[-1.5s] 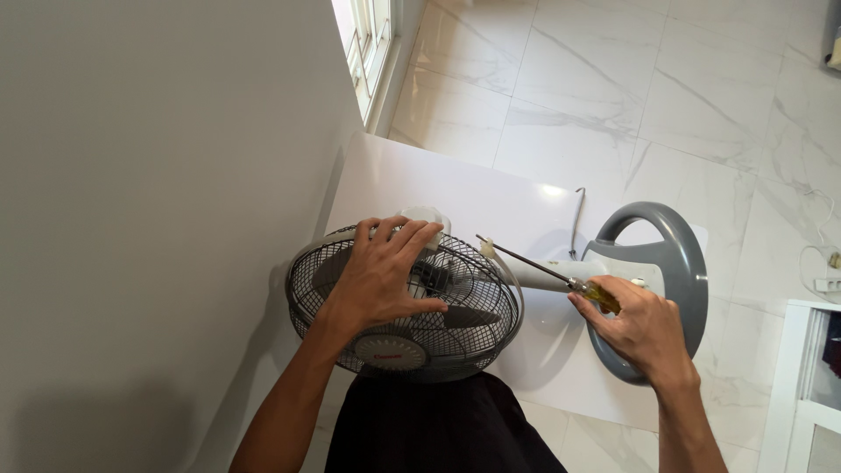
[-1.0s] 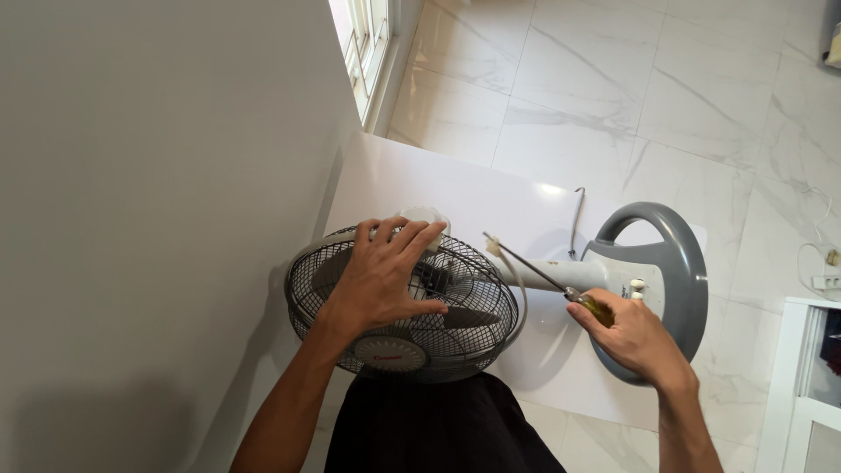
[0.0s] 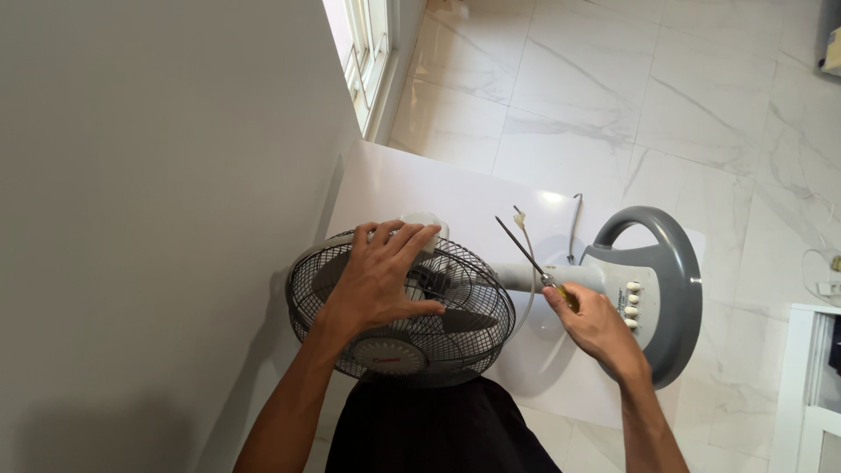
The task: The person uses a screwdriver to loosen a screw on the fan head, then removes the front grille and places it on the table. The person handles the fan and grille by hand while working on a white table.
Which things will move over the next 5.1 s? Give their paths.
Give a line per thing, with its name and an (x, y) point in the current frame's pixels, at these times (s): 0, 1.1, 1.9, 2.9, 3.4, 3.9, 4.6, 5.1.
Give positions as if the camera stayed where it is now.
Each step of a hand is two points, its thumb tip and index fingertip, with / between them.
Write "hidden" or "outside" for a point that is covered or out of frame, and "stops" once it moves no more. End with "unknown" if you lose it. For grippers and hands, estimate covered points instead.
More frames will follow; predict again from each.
yellow-handled screwdriver: (543, 275) (517, 289) (520, 286) (528, 277) (542, 268) (513, 264) (535, 294) (536, 290)
left hand: (445, 319)/(435, 228) (434, 246)/(434, 235) (436, 250)/(437, 241) (433, 246)/(433, 238) (436, 247)/(435, 242) (443, 254)/(441, 249) (440, 260)/(438, 253) (437, 264)/(435, 261)
right hand: (543, 288)/(569, 315) (522, 302)/(531, 304) (526, 298)/(542, 301) (534, 292)/(552, 287) (542, 291)/(550, 284) (512, 283)/(523, 273) (521, 314)/(532, 303) (520, 314)/(528, 301)

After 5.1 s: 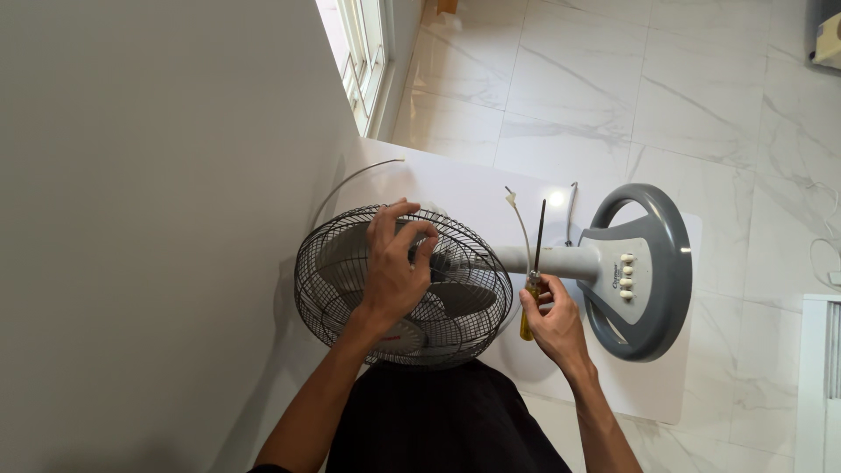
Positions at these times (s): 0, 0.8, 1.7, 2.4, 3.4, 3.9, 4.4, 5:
yellow-handled screwdriver: (536, 271) (544, 277) (547, 324) (538, 303) (544, 298) stops
left hand: (436, 241)/(434, 238) (508, 280)/(507, 276) (545, 291)/(547, 287) (549, 299)/(551, 293) (542, 303)/(541, 290) (509, 299)/(507, 273) (483, 300)/(484, 263) (441, 301)/(411, 253)
right hand: (521, 293)/(529, 282) (530, 299)/(540, 285) (551, 343)/(556, 335) (536, 318)/(551, 298) (550, 313)/(559, 302) (524, 306)/(527, 298) (516, 305)/(521, 298) (511, 296)/(517, 271)

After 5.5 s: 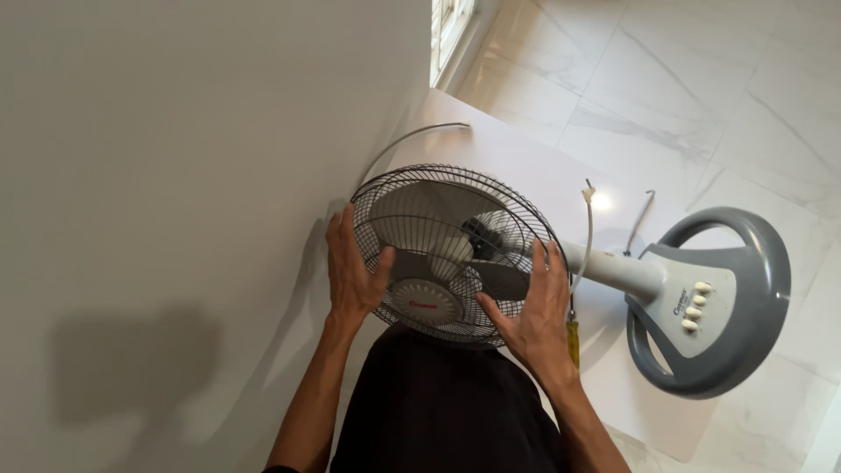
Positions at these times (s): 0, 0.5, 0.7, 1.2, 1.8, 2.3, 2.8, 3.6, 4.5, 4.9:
front wire fan grille with logo: (447, 273) (438, 273) (437, 274) (434, 274) (431, 274) (428, 274) (464, 331) (500, 390) (623, 453) (650, 439)
left hand: (391, 249)/(347, 207) (358, 247)/(334, 224) (357, 249)/(332, 224) (352, 252)/(327, 226) (353, 250)/(327, 222) (350, 256)/(320, 225) (362, 311)/(338, 275) (391, 360)/(394, 362) (511, 445)/(513, 453) (548, 431)/(542, 435)
right hand: (477, 299)/(539, 241) (479, 302)/(535, 238) (481, 304)/(535, 238) (483, 308)/(537, 238) (483, 306)/(541, 236) (486, 311)/(545, 241) (533, 351)/(584, 270) (561, 361)/(581, 286) (671, 422)/(657, 341) (685, 392)/(680, 327)

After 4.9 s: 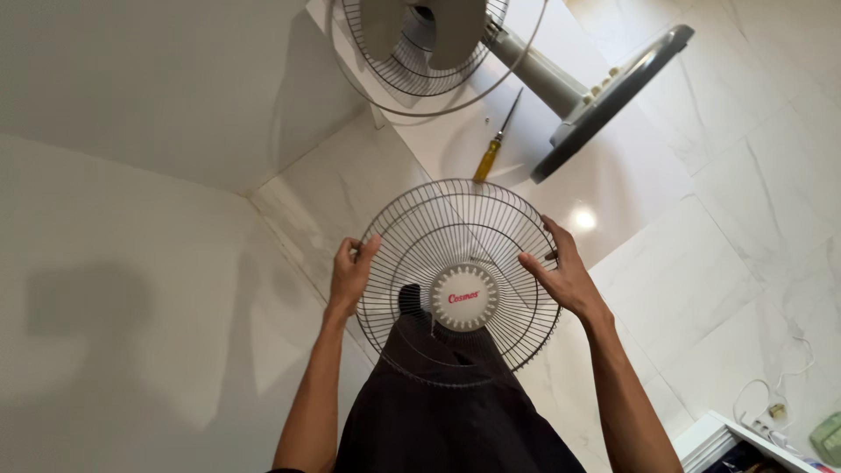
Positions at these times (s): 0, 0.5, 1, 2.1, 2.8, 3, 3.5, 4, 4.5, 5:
front wire fan grille with logo: (460, 288) (528, 291) (547, 279) (552, 272) (554, 270) (554, 270) (556, 265) stops
left hand: (376, 239)/(368, 256) (463, 259)/(438, 262) (478, 263)/(445, 263) (484, 257)/(450, 257) (486, 255)/(452, 254) (486, 255)/(454, 255) (488, 250)/(454, 256) (491, 241)/(452, 251) (493, 238)/(449, 255) (503, 257)/(446, 259)
right hand: (515, 256)/(546, 213) (572, 251)/(587, 231) (589, 237)/(603, 211) (597, 230)/(610, 207) (599, 230)/(620, 207) (598, 231)/(616, 208) (605, 234)/(627, 214) stops

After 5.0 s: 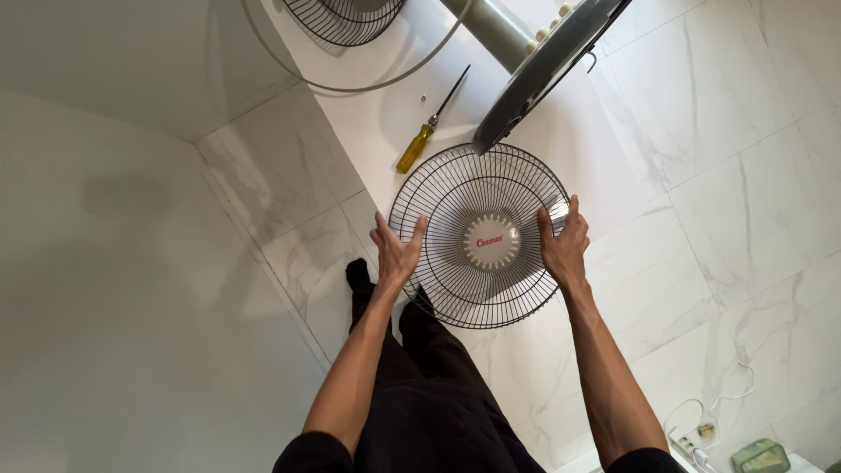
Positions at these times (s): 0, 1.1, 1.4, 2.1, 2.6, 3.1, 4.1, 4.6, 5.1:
front wire fan grille with logo: (486, 238) (484, 230) (480, 201) stops
grey plastic grille rim band: (334, 89) (334, 89) (334, 89) (334, 89) (334, 89) (326, 76) (289, 19) (280, 11) (309, 39)
left hand: (425, 221)/(374, 216) (417, 224)/(372, 209) (392, 216)/(354, 191) (292, 106)/(269, 82) (273, 11)/outside outside outside outside outside
right hand: (539, 214)/(574, 199) (533, 212)/(577, 194) (484, 213)/(517, 182) (391, 81)/(427, 70) (431, 65)/(467, 70) (438, 77)/(451, 78) (400, 31)/(417, 31) (408, 16)/(423, 12) outside

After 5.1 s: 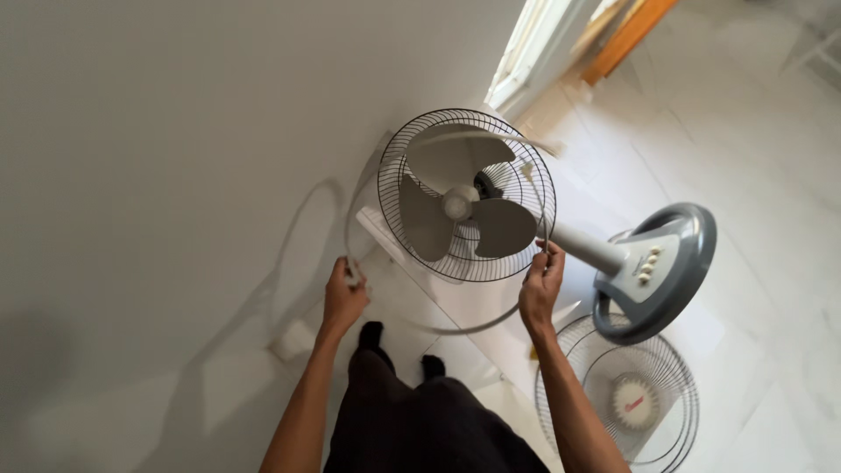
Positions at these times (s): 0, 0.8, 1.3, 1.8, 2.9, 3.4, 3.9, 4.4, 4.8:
grey plastic grille rim band: (444, 331) (482, 397) (484, 391) (483, 343) (408, 318) (418, 374) (455, 365) (505, 370) (524, 382)
left hand: (363, 282)/(351, 259) (366, 294)/(357, 268) (446, 284)/(435, 270) (449, 273)/(443, 264) (404, 321)/(404, 311) (435, 353)/(430, 326) (474, 390)/(474, 357) (536, 395)/(530, 364) (548, 395)/(549, 373)
right hand: (541, 252)/(537, 243) (583, 248)/(574, 235) (534, 260)/(527, 249) (530, 265)/(523, 256) (418, 325)/(420, 306) (450, 341)/(454, 331) (481, 380)/(490, 362) (539, 382)/(545, 362) (547, 384)/(552, 364)

